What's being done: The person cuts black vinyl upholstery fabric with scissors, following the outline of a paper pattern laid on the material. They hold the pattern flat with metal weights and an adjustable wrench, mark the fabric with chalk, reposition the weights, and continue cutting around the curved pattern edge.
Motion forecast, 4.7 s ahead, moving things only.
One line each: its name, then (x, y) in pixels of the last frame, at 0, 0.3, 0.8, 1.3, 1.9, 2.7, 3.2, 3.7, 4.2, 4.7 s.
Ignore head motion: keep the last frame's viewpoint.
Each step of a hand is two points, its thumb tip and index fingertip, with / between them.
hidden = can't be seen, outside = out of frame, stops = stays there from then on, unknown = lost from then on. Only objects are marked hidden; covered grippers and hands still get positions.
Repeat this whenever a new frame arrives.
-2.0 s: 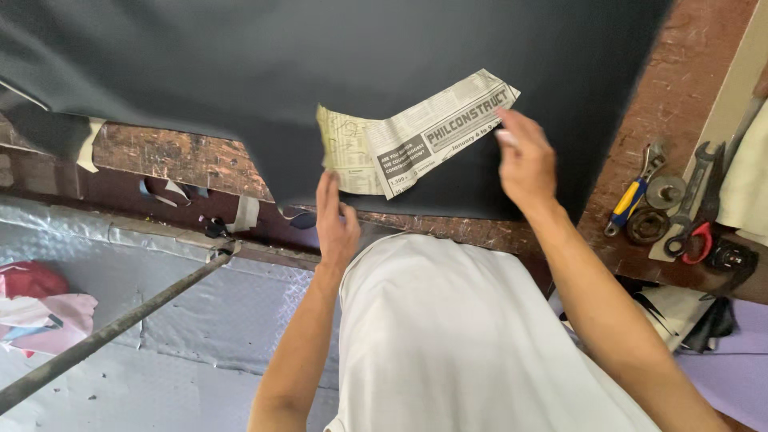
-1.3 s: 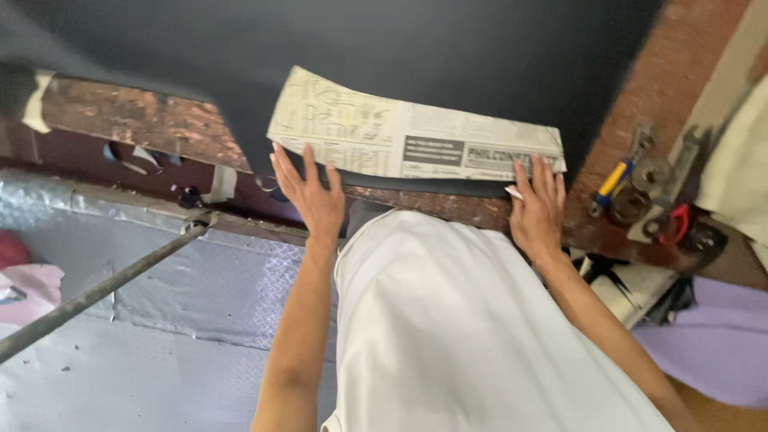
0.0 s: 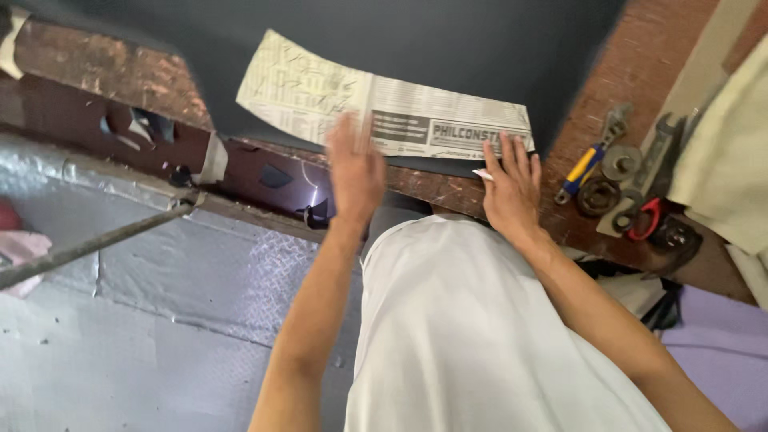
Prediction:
white marking pencil: (484, 175) (503, 171) (598, 209) (512, 149) (608, 178) (491, 122) (333, 99) (557, 180) (585, 157) (564, 107)
dark round ball bearing: (596, 197) (596, 197) (595, 198) (508, 139) (502, 127) stops
blue and yellow adjustable wrench: (592, 156) (592, 156) (592, 156) (592, 156) (592, 156) (460, 104) (302, 92) stops
black vinyl sheet: (384, 36) (384, 36) (384, 36) (384, 36) (384, 36) (384, 36) (384, 36) outside outside outside
left hand: (369, 150)/(356, 120) (424, 148)/(414, 116) (425, 148)/(415, 115) (427, 147)/(416, 114) (337, 120)/(324, 93) (272, 116)/(259, 88) (261, 111)/(256, 87) outside/(2, 61) outside outside
right hand: (485, 175)/(486, 142) (507, 171)/(505, 147) (571, 214)/(614, 181) (494, 160)/(525, 116) (593, 168)/(607, 169) (464, 131)/(482, 116) (324, 111)/(329, 90) (541, 169)/(545, 164) (558, 138)/(567, 135) (535, 89)/(541, 85)

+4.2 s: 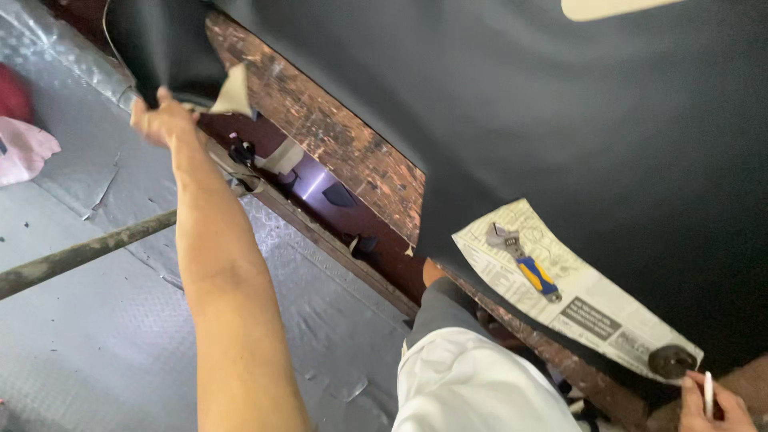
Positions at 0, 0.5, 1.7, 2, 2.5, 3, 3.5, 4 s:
white marking pencil: (708, 395) (715, 351) outside (743, 417) (681, 371) (617, 313) (545, 265) (526, 231)
gray metal disc weight: hidden hidden (738, 418) (727, 405) (669, 360) (610, 305) (531, 260) (521, 226)
black vinyl sheet: (552, 114) (576, 108) (624, 173) stops
left hand: (156, 79)/(128, 85) (111, 119)/(65, 120) (579, 319)/(590, 299) (534, 283)/(515, 248) (552, 286)/(515, 244) (488, 253)/(479, 226) (485, 256)/(487, 222) (478, 244)/(492, 215)
right hand: (688, 362)/(694, 360) (693, 318)/(696, 313) (719, 416)/(752, 412) (723, 401)/(737, 401) (661, 359)/(675, 352) (601, 307)/(604, 295) (533, 267)/(536, 250) (517, 236)/(519, 218)

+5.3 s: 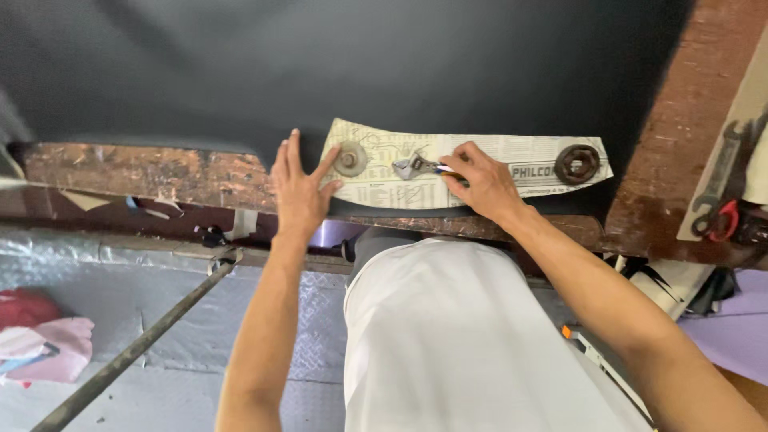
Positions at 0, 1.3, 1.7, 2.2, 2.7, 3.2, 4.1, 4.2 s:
red and black scissors: (734, 194) (738, 177) (722, 192) (722, 180) (704, 213) (632, 227) stops
left hand: (341, 184)/(338, 148) (538, 197)/(540, 164) (580, 177)/(576, 139) (576, 165)/(579, 134) (586, 167)/(584, 135) (591, 170)/(588, 134) (592, 170)/(581, 132) (592, 170)/(581, 132)
right hand: (445, 179)/(442, 162) (712, 198)/(738, 178) (688, 219)/(717, 194) (685, 223)/(713, 185) (679, 261)/(675, 228) (625, 270)/(629, 257) stops

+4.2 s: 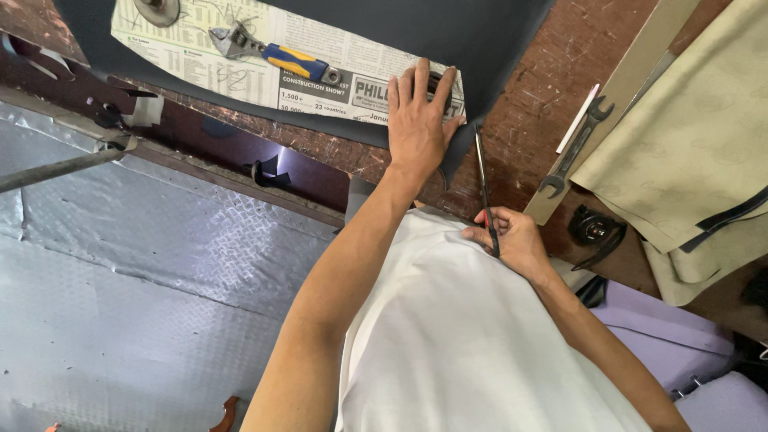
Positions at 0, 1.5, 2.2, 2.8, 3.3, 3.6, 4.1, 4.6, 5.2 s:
red and black scissors: (485, 192) (477, 145) (472, 125) (469, 111) (471, 108) (504, 145) (552, 132) (553, 128) (551, 126)
black vinyl sheet: (438, 24) (438, 24) (438, 24) (438, 24) (438, 24) (438, 24) (481, 8) (485, 16) (484, 14)
left hand: (461, 121)/(453, 67) (459, 128)/(450, 65) (459, 127)/(441, 66) (461, 128)/(442, 68) (459, 129)/(443, 65) (431, 129)/(434, 62) (448, 175)/(432, 182) stops
right hand: (464, 233)/(477, 225) (452, 189)/(467, 185) (445, 166)/(457, 166) (444, 150)/(455, 153) (450, 149)/(456, 152) (510, 188)/(506, 184) (586, 173)/(583, 147) (594, 162)/(592, 133) (594, 160)/(593, 132)

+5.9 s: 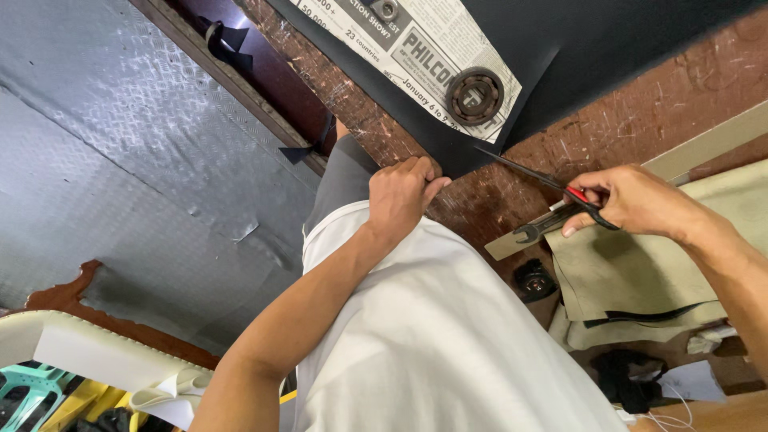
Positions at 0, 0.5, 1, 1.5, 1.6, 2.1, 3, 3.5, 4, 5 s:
red and black scissors: (546, 181) (533, 176) (522, 171) (506, 168) (497, 163) (482, 158) (452, 136) (437, 126) (422, 113) (379, 79)
black vinyl sheet: (588, 42) (582, 34) (593, 25) (591, 22) (594, 26) (591, 16) (587, 3) outside outside outside
left hand: (449, 183)/(426, 180) (449, 182)/(429, 181) (449, 182)/(434, 170) (448, 183)/(445, 165) (448, 184)/(445, 166) (446, 183)/(446, 165) (446, 185)/(449, 165) (441, 188)/(448, 169) (442, 190)/(443, 183) (437, 191)/(455, 173)
right hand: (559, 235)/(578, 208) (545, 228)/(567, 207) (534, 225)/(561, 205) (518, 222)/(534, 199) (512, 220)/(528, 196) (490, 214)/(516, 194) (459, 198)/(486, 177) (444, 187)/(462, 167) (431, 174)/(445, 156) (388, 149)/(405, 131)

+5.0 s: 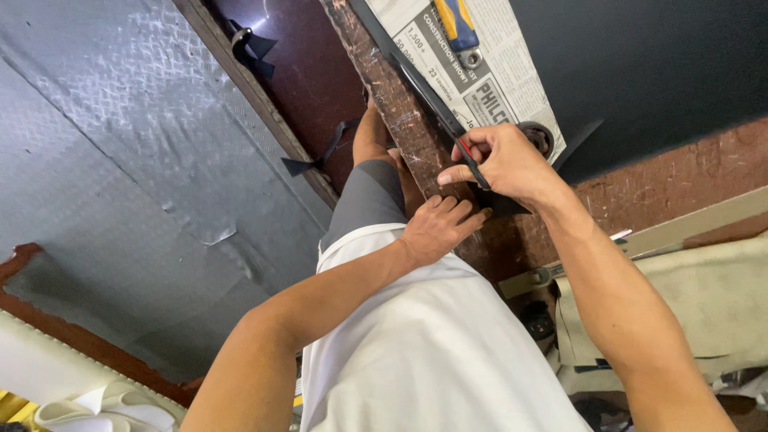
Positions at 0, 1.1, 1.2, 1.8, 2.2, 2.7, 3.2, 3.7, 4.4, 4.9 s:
red and black scissors: (445, 118) (420, 87) (414, 78) (391, 57) (382, 44) (370, 30) (370, 44) (360, 34) (360, 36) (343, 5)
black vinyl sheet: (642, 70) (646, 60) (644, 56) (651, 52) (648, 42) (645, 41) (633, 16) (633, 16) outside outside
left hand: (466, 226)/(486, 212) (466, 230)/(490, 214) (465, 231)/(490, 215) (463, 235)/(492, 217) (467, 236)/(492, 220) (469, 238)/(493, 223) (361, 196)/(370, 183) (327, 11)/(318, 1) (334, 31)/(334, 31) (334, 43)/(333, 42)
right hand: (442, 181)/(458, 168) (411, 148)/(430, 136) (406, 143)/(425, 131) (378, 114)/(398, 105) (369, 102)/(390, 96) (355, 87)/(376, 80) (348, 92)/(370, 85) (340, 93)/(366, 92) (338, 88)/(365, 84) (319, 64)/(346, 59)

